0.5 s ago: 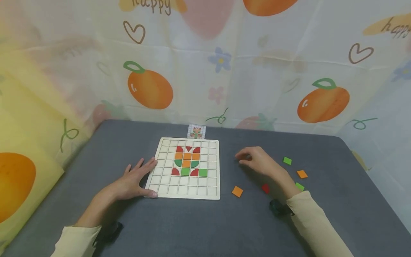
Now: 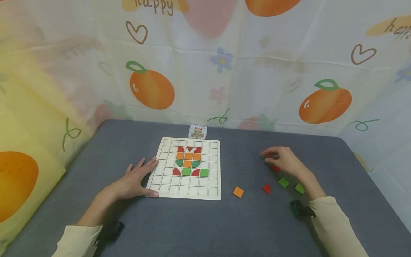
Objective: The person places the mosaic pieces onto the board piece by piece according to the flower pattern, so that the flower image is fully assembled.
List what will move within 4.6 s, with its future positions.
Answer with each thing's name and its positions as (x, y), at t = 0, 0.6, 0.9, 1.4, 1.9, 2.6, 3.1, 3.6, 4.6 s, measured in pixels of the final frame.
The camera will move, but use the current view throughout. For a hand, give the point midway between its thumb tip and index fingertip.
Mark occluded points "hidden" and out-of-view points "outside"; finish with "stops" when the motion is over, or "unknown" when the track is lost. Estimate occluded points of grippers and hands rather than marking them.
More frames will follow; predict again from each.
light green square tile: (289, 162) (289, 162) (288, 161) (289, 162) (286, 164) (268, 161) (253, 161) (236, 161) (223, 162)
right hand: (259, 158) (279, 155) (281, 159) (282, 160) (281, 161) (264, 158) (249, 157) (232, 158) (217, 159)

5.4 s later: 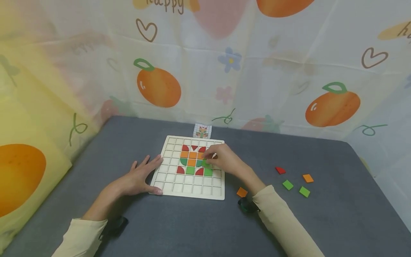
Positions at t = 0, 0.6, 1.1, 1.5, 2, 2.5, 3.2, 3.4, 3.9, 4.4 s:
light green square tile: (206, 164) (189, 164) (173, 165) (172, 168) stops
right hand: (200, 161) (183, 162) (169, 162) (166, 165) (166, 166) (168, 163) (191, 162) (200, 161) (220, 159) (242, 160)

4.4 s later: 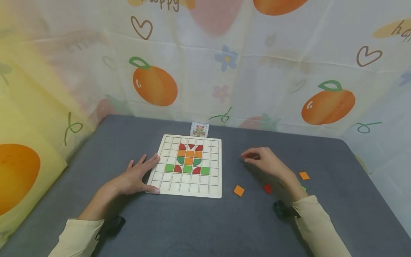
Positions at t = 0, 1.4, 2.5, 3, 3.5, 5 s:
light green square tile: hidden (285, 183) (282, 180) (272, 176) (256, 173) (212, 171)
right hand: (239, 159) (276, 181) (273, 175) (266, 170) (250, 166) (206, 165)

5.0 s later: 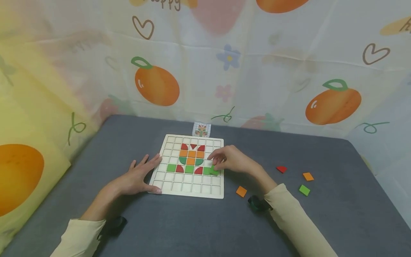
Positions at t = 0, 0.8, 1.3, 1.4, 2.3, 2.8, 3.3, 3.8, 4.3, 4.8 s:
light green square tile: (215, 171) (191, 175) (187, 177) stops
right hand: (208, 165) (184, 169) (180, 173) (180, 173) (181, 174) (190, 170) (208, 174) (228, 185) (234, 192) (236, 188)

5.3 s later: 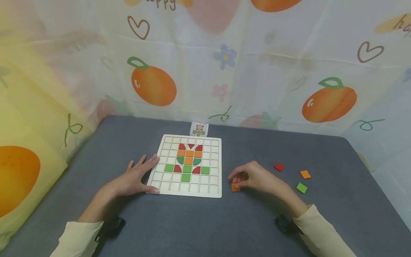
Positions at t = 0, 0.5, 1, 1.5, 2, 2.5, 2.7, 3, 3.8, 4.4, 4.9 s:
orange square tile: (236, 187) (219, 179) (205, 176) (195, 177) stops
right hand: (229, 184) (214, 176) (199, 174) (189, 175) (189, 175) (191, 175) (195, 173) (208, 170) (245, 163) (282, 165) (297, 171)

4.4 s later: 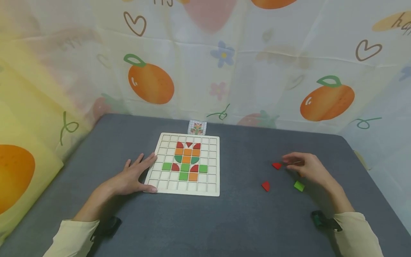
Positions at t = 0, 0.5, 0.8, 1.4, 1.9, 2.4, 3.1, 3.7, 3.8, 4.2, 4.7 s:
orange square tile: (303, 173) (302, 173) (304, 172) (301, 174) (286, 169) (272, 165) (246, 161) (229, 163) (227, 163) (222, 162) (206, 166)
right hand: (280, 163) (295, 169) (297, 171) (295, 169) (280, 164) (266, 160) (241, 156) (225, 158) (222, 159) (216, 157) (200, 161)

